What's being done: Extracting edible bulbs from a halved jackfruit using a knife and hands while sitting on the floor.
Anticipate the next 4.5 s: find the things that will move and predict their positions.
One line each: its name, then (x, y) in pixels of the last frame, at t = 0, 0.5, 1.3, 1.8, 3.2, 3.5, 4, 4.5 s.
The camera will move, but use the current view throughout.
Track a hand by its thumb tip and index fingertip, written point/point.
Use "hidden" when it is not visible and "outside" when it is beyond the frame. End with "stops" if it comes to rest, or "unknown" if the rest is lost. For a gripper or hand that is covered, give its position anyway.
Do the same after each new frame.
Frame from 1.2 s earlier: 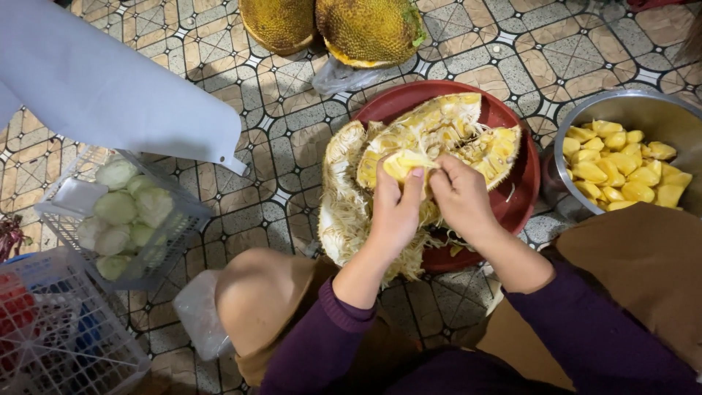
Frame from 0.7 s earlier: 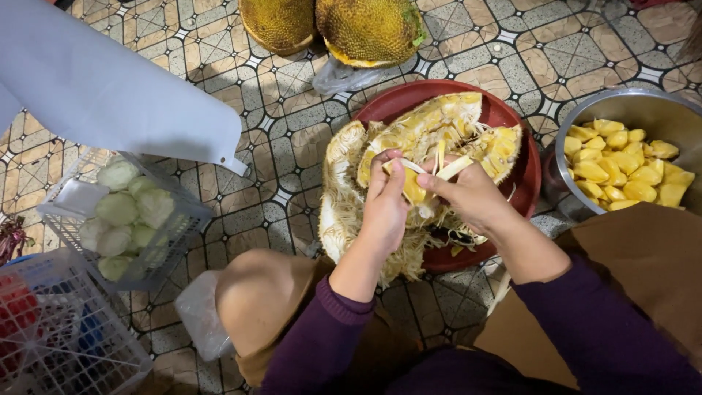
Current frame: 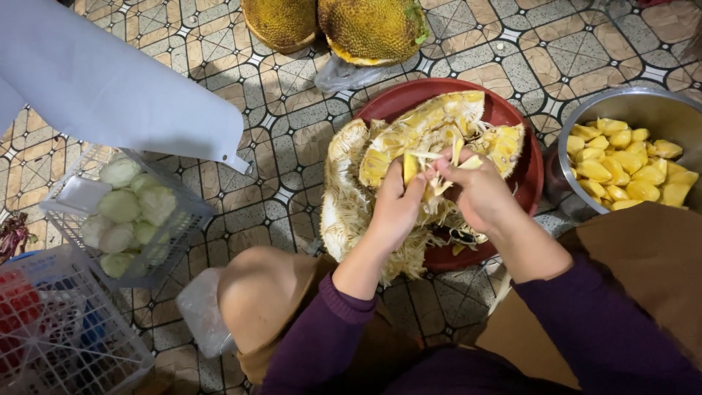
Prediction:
yellow jackfruit bulb: (410, 170) (416, 186) hidden hidden hidden hidden hidden hidden
opened jackfruit half: (442, 136) (442, 136) (442, 136) (442, 136) (421, 124) (423, 126) (430, 128) (427, 123)
pale jackfruit fiber strips: (461, 162) (485, 144) hidden hidden hidden hidden hidden hidden
left hand: (421, 176)/(413, 154) (425, 176)/(431, 175) (409, 139)/(424, 151) (369, 177)/(357, 168) (360, 149)/(364, 163) (355, 150)/(359, 164) (365, 164)/(364, 160) (377, 165)/(368, 164)
right hand: (438, 160)/(439, 160) (465, 147)/(463, 151) (460, 177)/(455, 166) (528, 163)/(526, 154) (424, 196)/(424, 192) (396, 168)/(394, 148) (386, 174)/(390, 168) (386, 174)/(394, 166)

